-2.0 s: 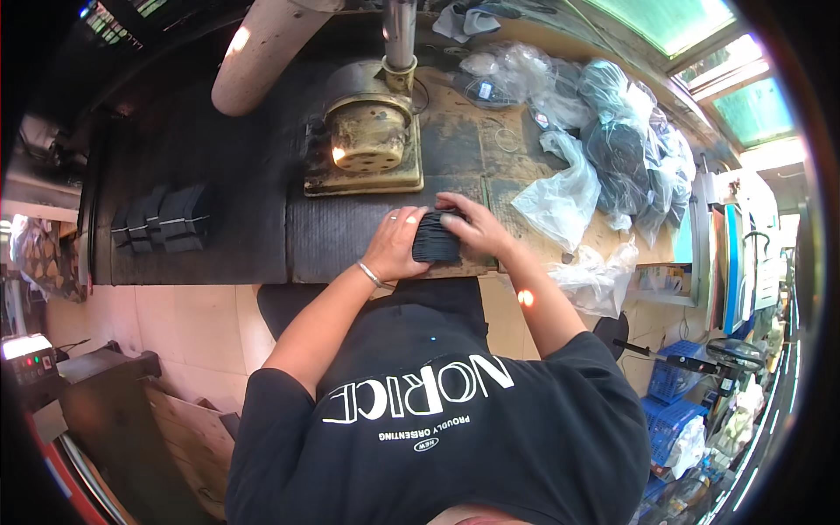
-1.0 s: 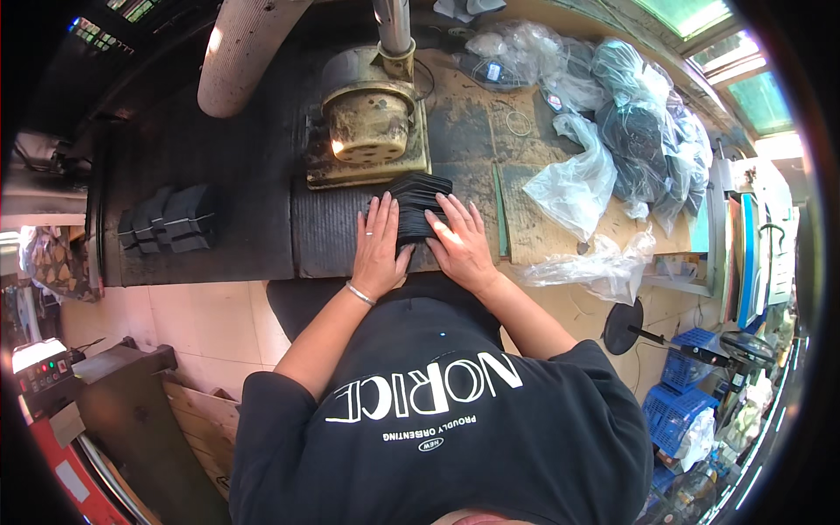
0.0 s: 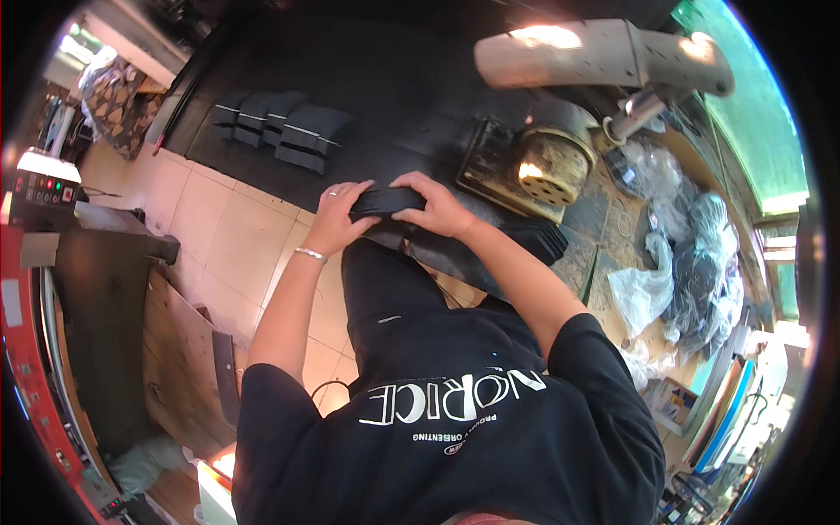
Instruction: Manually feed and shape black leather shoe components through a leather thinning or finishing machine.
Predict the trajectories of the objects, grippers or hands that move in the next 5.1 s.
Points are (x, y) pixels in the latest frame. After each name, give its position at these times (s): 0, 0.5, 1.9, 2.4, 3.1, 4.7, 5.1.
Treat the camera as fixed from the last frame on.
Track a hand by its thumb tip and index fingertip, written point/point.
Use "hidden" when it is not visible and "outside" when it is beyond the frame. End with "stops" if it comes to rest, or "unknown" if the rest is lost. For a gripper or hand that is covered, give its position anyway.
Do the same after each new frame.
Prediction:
stack of black leather pieces: (388, 202) (391, 194) (422, 207) (429, 147) (479, 116) (469, 124) (467, 126)
left hand: (372, 219)/(370, 185) (383, 213)/(373, 172) (413, 228)/(419, 211) (419, 158)/(427, 146) (476, 112)/(481, 104) (461, 127)/(468, 116) (462, 135)/(468, 120)
right hand: (401, 219)/(395, 187) (405, 209)/(404, 165) (435, 205)/(432, 189) (456, 200)/(451, 183) unknown

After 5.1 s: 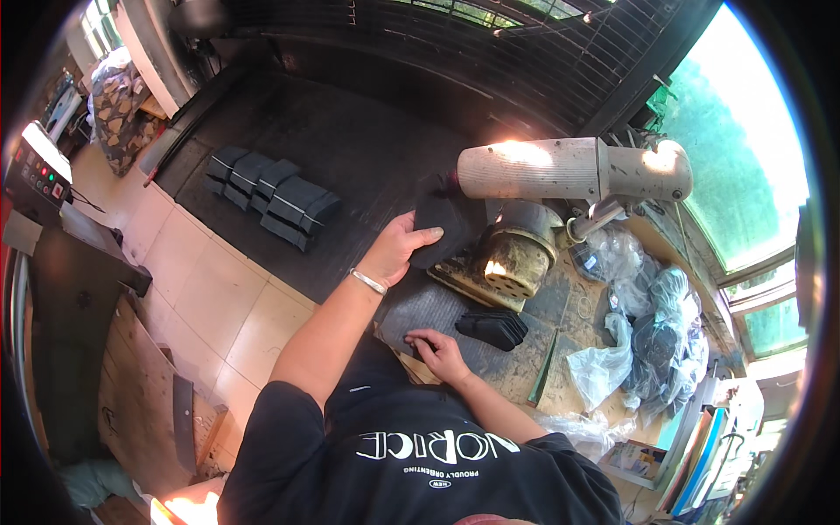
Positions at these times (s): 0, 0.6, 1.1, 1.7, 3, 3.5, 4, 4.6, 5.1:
stack of black leather pieces: (444, 223) (439, 222) (430, 217) (422, 216) (426, 209) (454, 208) (448, 206) (436, 206) (426, 218)
left hand: (439, 232)/(446, 216) (431, 232)/(438, 213) (421, 226)/(427, 206) (410, 226)/(418, 204) (418, 224)/(421, 202) (454, 211)/(460, 201) (445, 215)/(450, 201) (433, 221)/(436, 200) (422, 235)/(422, 207)

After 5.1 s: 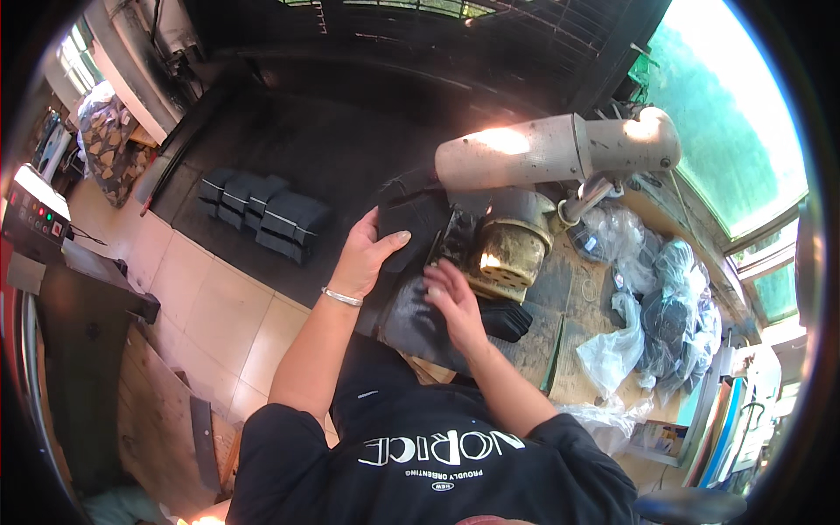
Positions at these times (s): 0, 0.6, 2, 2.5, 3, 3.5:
stack of black leather pieces: (413, 217) (423, 218) (430, 192) (426, 195) (421, 203) (416, 191)
left hand: (410, 235)/(408, 207) (413, 221)/(421, 211) (424, 215)/(432, 190) (416, 223)/(425, 200) (407, 235)/(415, 206) (407, 212)/(415, 197)
right hand: (432, 292)/(437, 264) (431, 248)/(433, 223) (429, 233)/(438, 211) (423, 241)/(434, 215) (416, 251)/(427, 222) (422, 229)/(432, 210)

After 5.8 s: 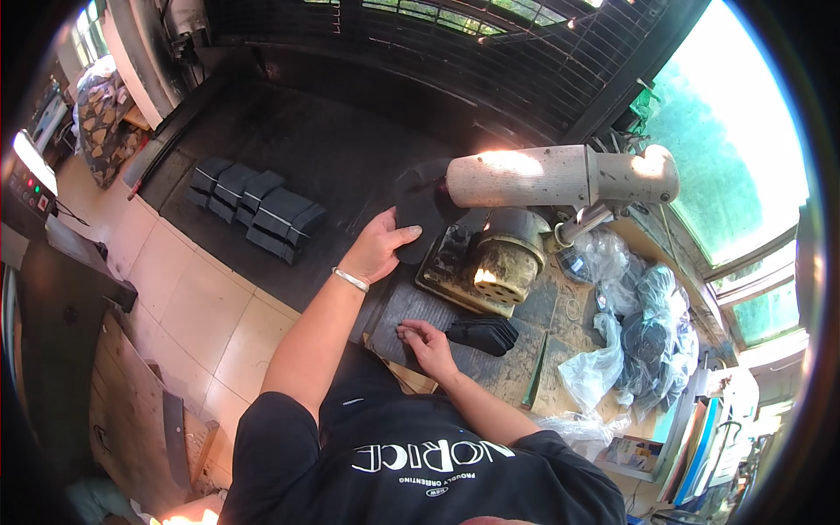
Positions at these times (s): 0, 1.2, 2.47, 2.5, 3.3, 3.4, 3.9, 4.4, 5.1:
stack of black leather pieces: (424, 207) (409, 211) (406, 208) (406, 212) (395, 302) (395, 302) (346, 272) stops
left hand: (418, 228)/(426, 205) (402, 232)/(409, 203) (392, 228)/(401, 202) (393, 232)/(403, 205) (381, 319)/(381, 277) (381, 317)/(382, 284) (340, 290)/(323, 254) (354, 317)/(341, 283) (341, 286)/(337, 274)

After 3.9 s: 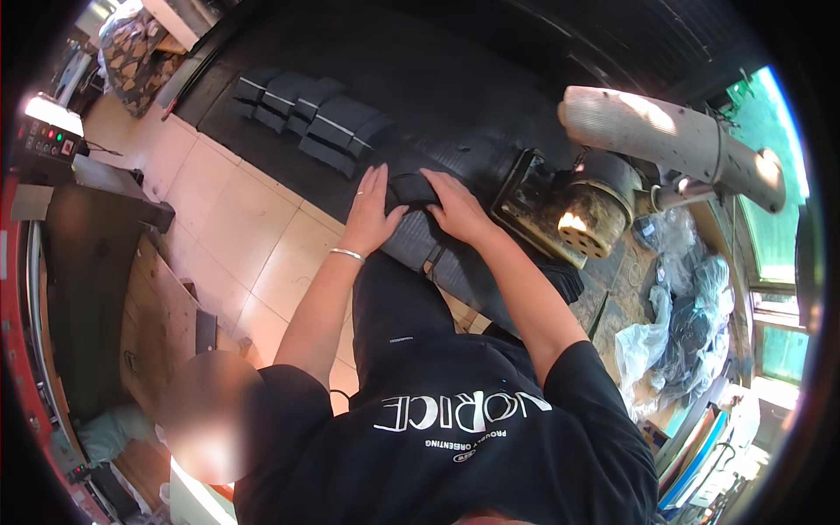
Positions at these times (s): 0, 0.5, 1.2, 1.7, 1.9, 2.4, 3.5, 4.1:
left hand: (403, 208)/(387, 167) (415, 240)/(405, 201) (405, 204)/(402, 190) (403, 206)/(401, 193) (404, 193)/(391, 172) (325, 173)/(316, 166) (415, 219)/(402, 181) (411, 215)/(388, 195)

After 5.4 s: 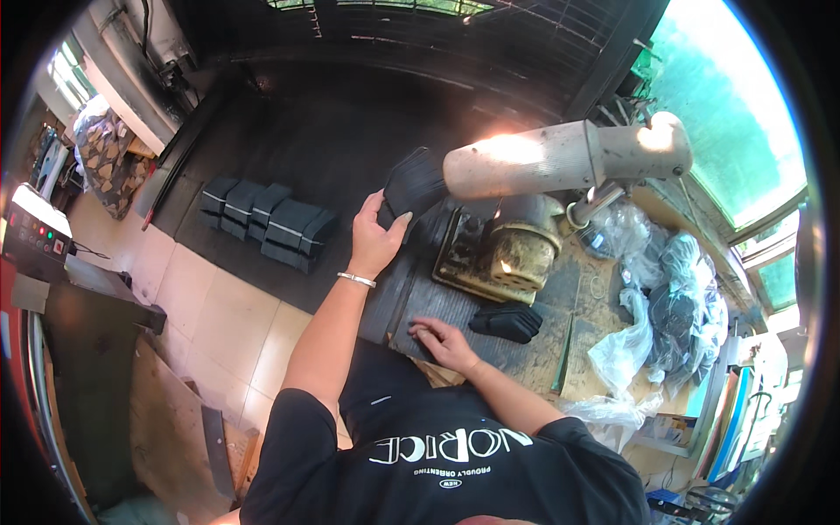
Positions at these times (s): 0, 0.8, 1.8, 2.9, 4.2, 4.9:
stack of black leather pieces: (413, 188) (426, 172) (418, 183) (419, 191) (430, 200) (442, 206)
left hand: (407, 215)/(396, 194) (426, 203)/(415, 179) (414, 216)/(405, 193) (417, 225)/(407, 201) (427, 233)/(417, 208) (433, 229)/(424, 200)

